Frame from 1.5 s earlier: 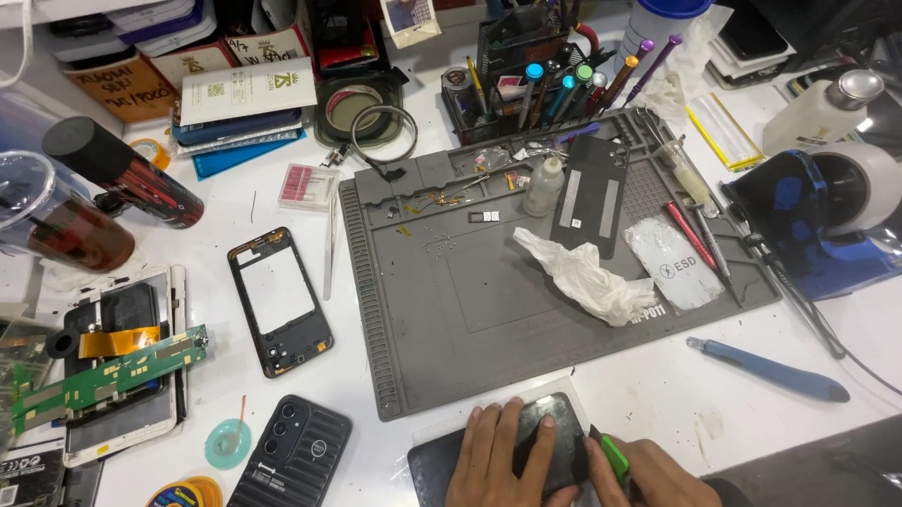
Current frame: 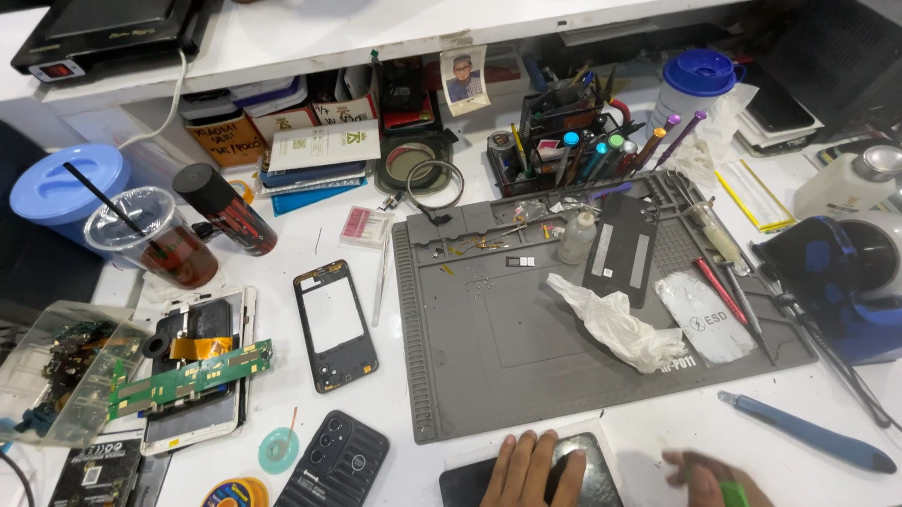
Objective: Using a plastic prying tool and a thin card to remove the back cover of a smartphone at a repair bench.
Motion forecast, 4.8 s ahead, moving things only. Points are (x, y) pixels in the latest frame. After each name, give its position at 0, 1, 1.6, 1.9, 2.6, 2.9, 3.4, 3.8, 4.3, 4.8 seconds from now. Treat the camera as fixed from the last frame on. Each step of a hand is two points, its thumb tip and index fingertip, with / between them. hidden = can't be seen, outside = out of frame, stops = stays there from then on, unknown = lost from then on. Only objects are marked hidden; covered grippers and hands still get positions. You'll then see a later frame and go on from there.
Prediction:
green-handled blade pry tool: (731, 493) hidden (667, 464) (655, 466) (644, 481) (643, 487) (627, 483) (619, 471) (613, 450) (606, 431)
left hand: (580, 468)/(580, 458) (580, 455)/(572, 436) (588, 457)/(572, 430) outside/(578, 440) outside/(590, 452) outside/(589, 450) outside/(588, 451) outside/(584, 452) (596, 506)/(582, 454) outside/(586, 453)
right hand: (685, 447)/(664, 458) outside/(633, 438) (658, 469)/(654, 421) (636, 463)/(637, 485) (623, 475)/(622, 503) (623, 478)/(624, 477) (614, 470)/(618, 459) (605, 459)/(608, 447) (599, 440)/(599, 432) (594, 423)/(589, 418)

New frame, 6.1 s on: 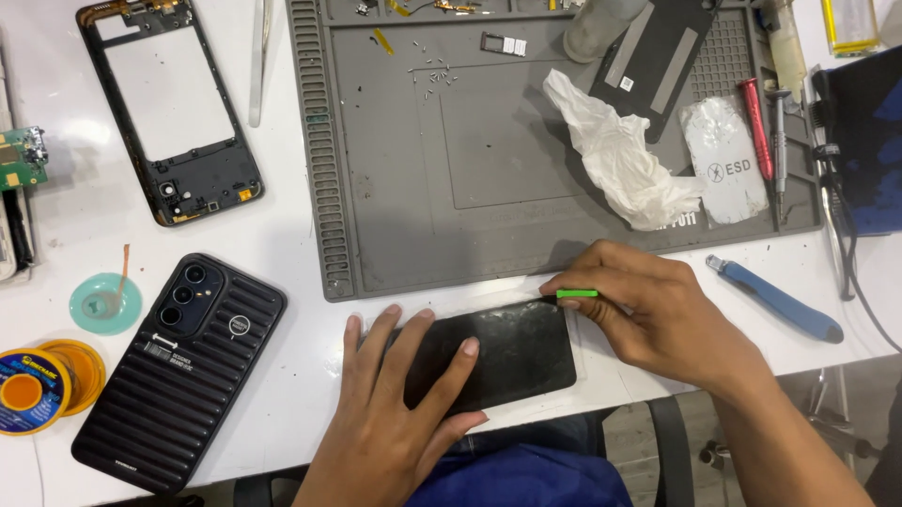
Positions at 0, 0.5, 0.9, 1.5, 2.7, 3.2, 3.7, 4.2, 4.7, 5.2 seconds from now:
green-handled blade pry tool: (571, 294) (552, 301) (509, 309) (491, 312) (419, 336) (365, 340) (545, 267) (585, 288) (585, 293) (565, 306)
black smartphone with glossy screen: (476, 359) (471, 360) (469, 364) (466, 364) (452, 369) (451, 369) (463, 362) (468, 356) (468, 355) (477, 367)
left hand: (488, 418)/(474, 345) (487, 415)/(476, 347) (486, 416)/(476, 353) (486, 416)/(476, 352) (440, 418)/(412, 385) (437, 418)/(400, 385) (485, 413)/(433, 352) (532, 400)/(502, 330) (531, 397)/(503, 329) (540, 412)/(508, 340)
right hand: (571, 297)/(546, 288) (555, 300)/(528, 295) (513, 312)/(489, 300) (489, 312)/(467, 304) (440, 322)/(398, 323) (403, 325)/(340, 332) (530, 283)/(526, 255) (572, 298)/(568, 286) (574, 301)/(565, 288) (577, 305)/(555, 302)

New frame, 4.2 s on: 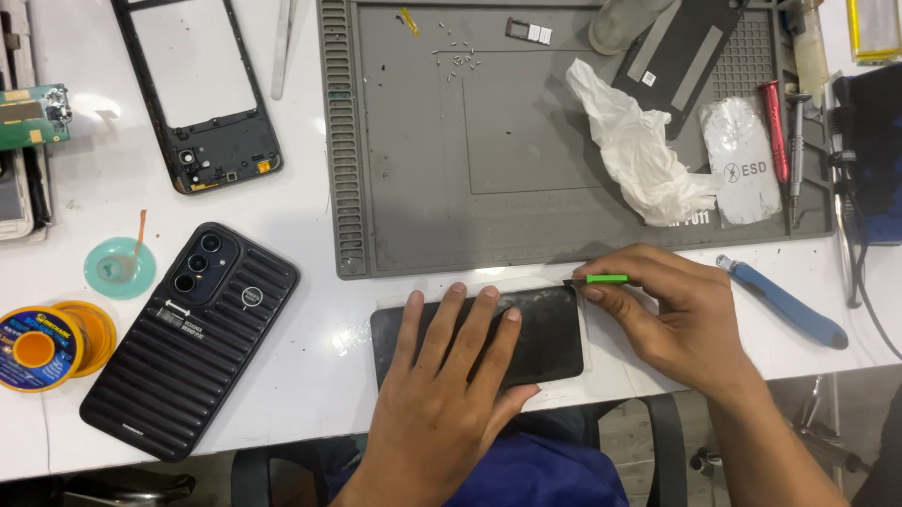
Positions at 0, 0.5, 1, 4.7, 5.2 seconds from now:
green-handled blade pry tool: (599, 279) (599, 285) (578, 296) hidden hidden
black smartphone with glossy screen: (478, 341) (478, 340) (488, 351) (466, 257) (471, 262)
left hand: (539, 389)/(515, 316) (539, 385)/(516, 316) (548, 399)/(520, 326) outside outside
right hand: (586, 289)/(582, 276) (588, 291)/(580, 278) (590, 296)/(568, 291) unknown

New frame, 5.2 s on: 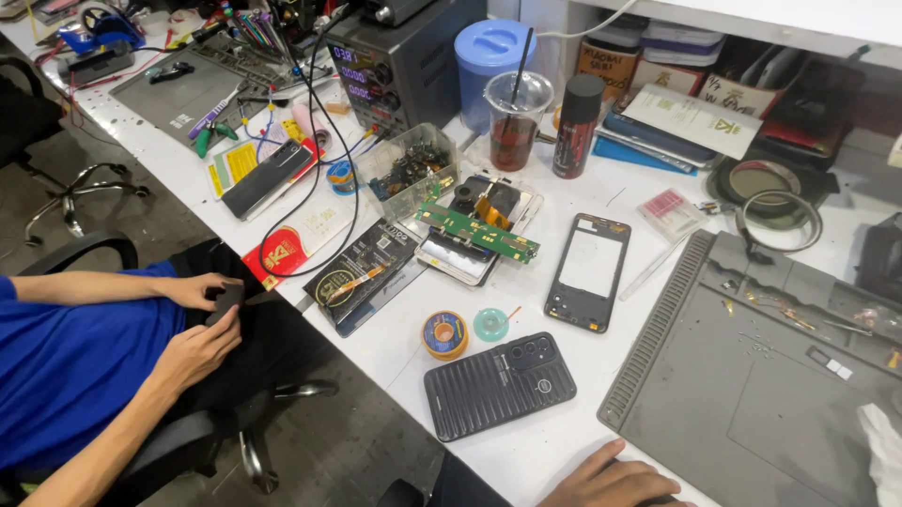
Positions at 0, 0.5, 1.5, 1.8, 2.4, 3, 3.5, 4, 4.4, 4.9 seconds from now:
black smartphone with glossy screen: (641, 500) outside outside outside outside outside stops
left hand: (211, 329)/(234, 322) outside/(684, 501) outside outside/(686, 504) outside outside outside outside outside outside

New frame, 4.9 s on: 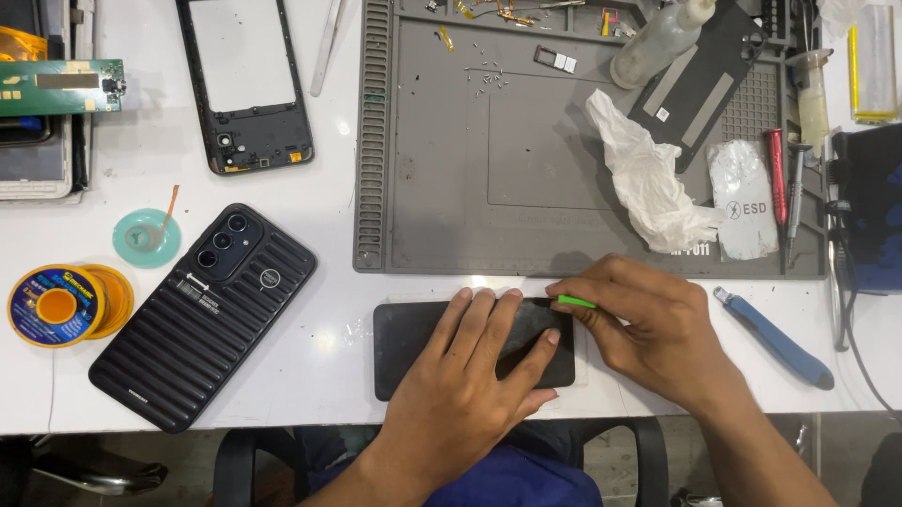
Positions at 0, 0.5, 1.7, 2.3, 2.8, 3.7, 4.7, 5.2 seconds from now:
green-handled blade pry tool: (571, 300) (558, 302) (470, 305) (386, 311) (379, 307) (504, 301) (568, 301) (584, 302)
black smartphone with glossy screen: (475, 348) (476, 353) (460, 350) (439, 355) (446, 359) (471, 348) (478, 345) (478, 346)
left hand: (561, 393)/(550, 334) (501, 399)/(497, 341) (474, 390)/(467, 346) (419, 388)/(457, 369) (423, 387)/(455, 372) (462, 387)/(466, 370) (504, 396)/(457, 298) (505, 396)/(457, 297)
right hand: (569, 297)/(553, 291) (552, 302)/(540, 293) (466, 304)/(450, 301) (394, 306)/(371, 304) (384, 306)/(363, 302) (503, 311)/(484, 295) (567, 316)/(546, 292) (588, 315)/(562, 292)

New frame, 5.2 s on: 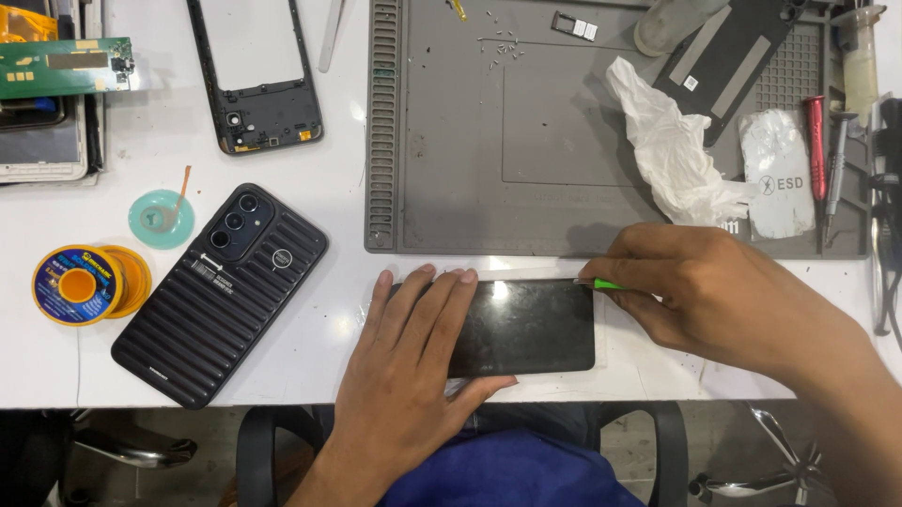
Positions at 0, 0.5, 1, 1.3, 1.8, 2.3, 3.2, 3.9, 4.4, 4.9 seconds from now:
green-handled blade pry tool: (602, 283) (671, 295) (634, 310) (633, 315) (622, 334) (616, 307) (609, 262) (678, 293) (638, 358) (634, 361)
left hand: (518, 378)/(469, 277) (533, 381)/(502, 282) (584, 368)/(568, 279) (586, 369)/(568, 278) (577, 367)/(571, 276) (577, 365)/(571, 273) (592, 364)/(575, 276) (592, 363)/(569, 268) (591, 353)/(563, 262) (593, 353)/(565, 263)
right hand: (606, 297)/(579, 273) (650, 298)/(637, 296) (615, 303)/(605, 326) (616, 305)/(604, 337) (613, 318)/(609, 321) (608, 292)/(603, 285) (587, 273)/(583, 257) (654, 303)/(639, 291) (624, 349)/(608, 344) (621, 352)/(613, 340)

